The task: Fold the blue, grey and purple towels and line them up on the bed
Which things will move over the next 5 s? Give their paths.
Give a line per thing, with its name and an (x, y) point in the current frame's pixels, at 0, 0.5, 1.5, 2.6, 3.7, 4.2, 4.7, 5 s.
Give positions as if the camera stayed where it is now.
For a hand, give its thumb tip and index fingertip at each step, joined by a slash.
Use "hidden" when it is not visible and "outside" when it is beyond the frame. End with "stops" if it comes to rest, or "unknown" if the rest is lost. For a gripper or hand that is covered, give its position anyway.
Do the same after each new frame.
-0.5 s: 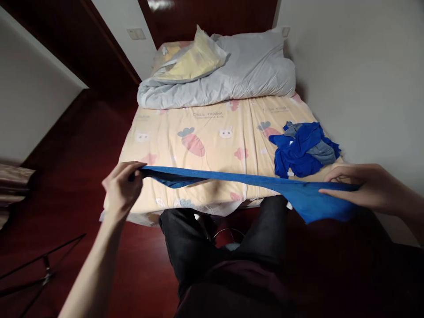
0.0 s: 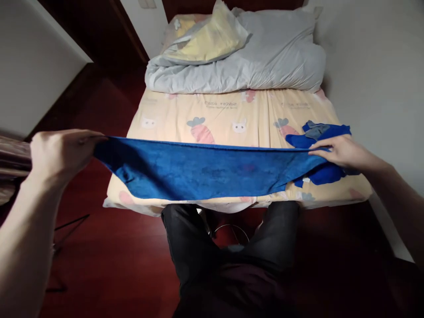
blue towel: (209, 170) (204, 128) (213, 171) stops
right hand: (309, 151)/(309, 149) (292, 131)/(288, 131) (235, 177)/(233, 164) (270, 175)/(274, 167) (269, 176)/(273, 166) (268, 175)/(272, 166) (267, 176)/(270, 165) (211, 169)/(210, 160)

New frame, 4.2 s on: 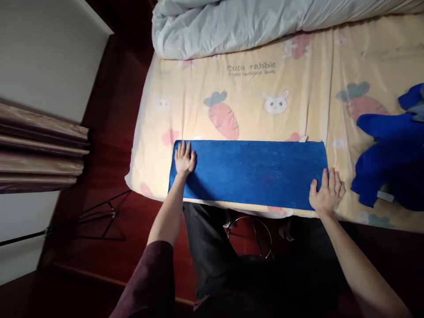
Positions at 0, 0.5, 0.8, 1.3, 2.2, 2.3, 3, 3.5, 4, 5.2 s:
blue towel: (248, 173) (248, 173) (248, 173) (248, 173) (248, 173) (248, 173) (248, 173) (248, 173) (231, 177) hidden
left hand: (195, 152)/(190, 143) (190, 151)/(185, 140) (190, 152)/(185, 141) (192, 152)/(186, 140) (184, 190)/(177, 178) (188, 203)/(178, 191) (243, 216)/(246, 208) (242, 201)/(244, 204) (242, 205)/(246, 207) unknown
right hand: (315, 182)/(324, 168) (312, 183)/(321, 168) (232, 168)/(231, 155) (256, 162)/(257, 146) (322, 195)/(324, 180) (326, 193)/(330, 179) (233, 144)/(238, 141) (231, 142)/(237, 136) (234, 143)/(239, 138) unknown

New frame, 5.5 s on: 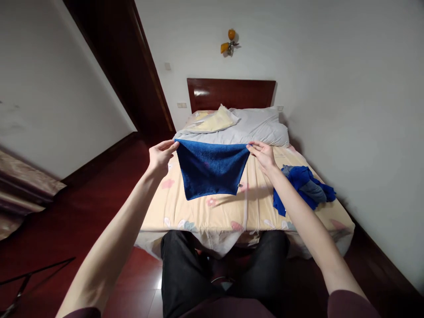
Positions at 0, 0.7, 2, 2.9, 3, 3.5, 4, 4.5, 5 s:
blue towel: (212, 168) (220, 191) (223, 195) (223, 197) (223, 199) (224, 202) stops
left hand: (181, 142)/(177, 142) (190, 165)/(188, 167) (202, 214)/(201, 216) (205, 219)/(201, 224) (204, 221)/(200, 226) (207, 202)/(203, 208) (209, 183)/(205, 185) stops
right hand: (245, 146)/(248, 144) (247, 166)/(252, 162) (243, 211)/(248, 209) (243, 218)/(248, 215) (243, 220)/(249, 217) (239, 203)/(246, 202) (237, 183)/(239, 182) (236, 181)/(238, 182) (234, 183)/(236, 183)

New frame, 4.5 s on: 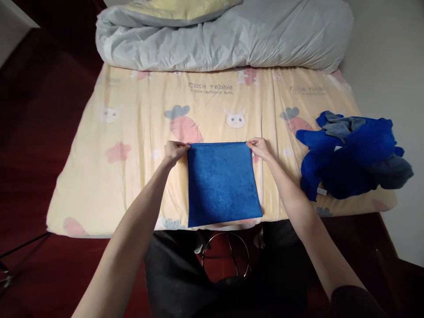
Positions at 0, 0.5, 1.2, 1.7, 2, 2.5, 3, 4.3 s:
blue towel: (223, 182) (222, 179) (221, 168) (221, 168) (221, 168) (221, 168) (222, 169) (223, 178)
left hand: (190, 146)/(187, 147) (191, 149)/(191, 146) (206, 143)/(200, 133) (207, 164)/(202, 152) (216, 180)/(214, 166) (194, 214)/(190, 198) (190, 216)/(193, 203) (189, 210)/(189, 206)
right hand: (244, 144)/(246, 144) (239, 146)/(242, 145) (230, 144)/(233, 133) (239, 165)/(246, 152) (223, 182)/(227, 167) (251, 201)/(256, 187) (254, 204)/(255, 203) (255, 213)/(257, 211)

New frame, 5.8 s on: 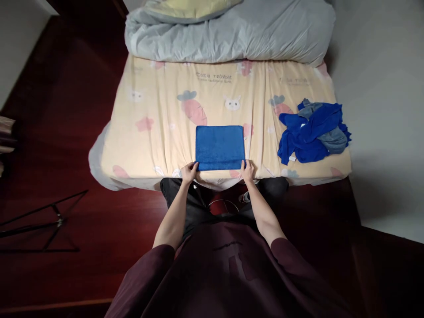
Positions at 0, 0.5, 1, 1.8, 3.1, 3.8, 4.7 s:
left hand: (197, 162)/(196, 169) (198, 162)/(196, 166) (197, 162)/(194, 161) (201, 171)/(197, 161) (202, 168)/(209, 163) (198, 165)/(199, 163) (197, 166)/(198, 169)
right hand: (243, 160)/(242, 162) (243, 160)/(242, 161) (243, 160)/(244, 160) (240, 168)/(241, 158) (241, 166)/(233, 162) (239, 163)/(239, 162) (242, 163)/(241, 164)

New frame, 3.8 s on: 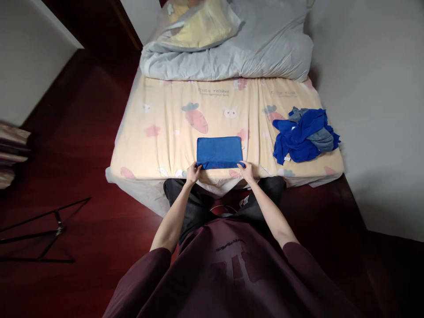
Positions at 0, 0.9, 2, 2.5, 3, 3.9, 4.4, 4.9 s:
blue towel: (219, 152) (219, 157) (220, 156) (220, 154) (220, 157) (221, 161) (221, 160) (221, 164)
left hand: (200, 166)/(200, 165) (199, 167)/(199, 170) (207, 174)/(209, 166) (203, 169)/(209, 165) (203, 163)/(201, 162) (199, 165)/(202, 162) (204, 171)/(206, 163) (197, 172)/(204, 167)
right hand: (237, 163)/(238, 163) (240, 163)/(240, 165) (236, 172)/(233, 165) (238, 166)/(232, 163) (237, 160)/(240, 164) (242, 163)/(241, 160) (237, 170)/(236, 163) (243, 171)/(237, 166)

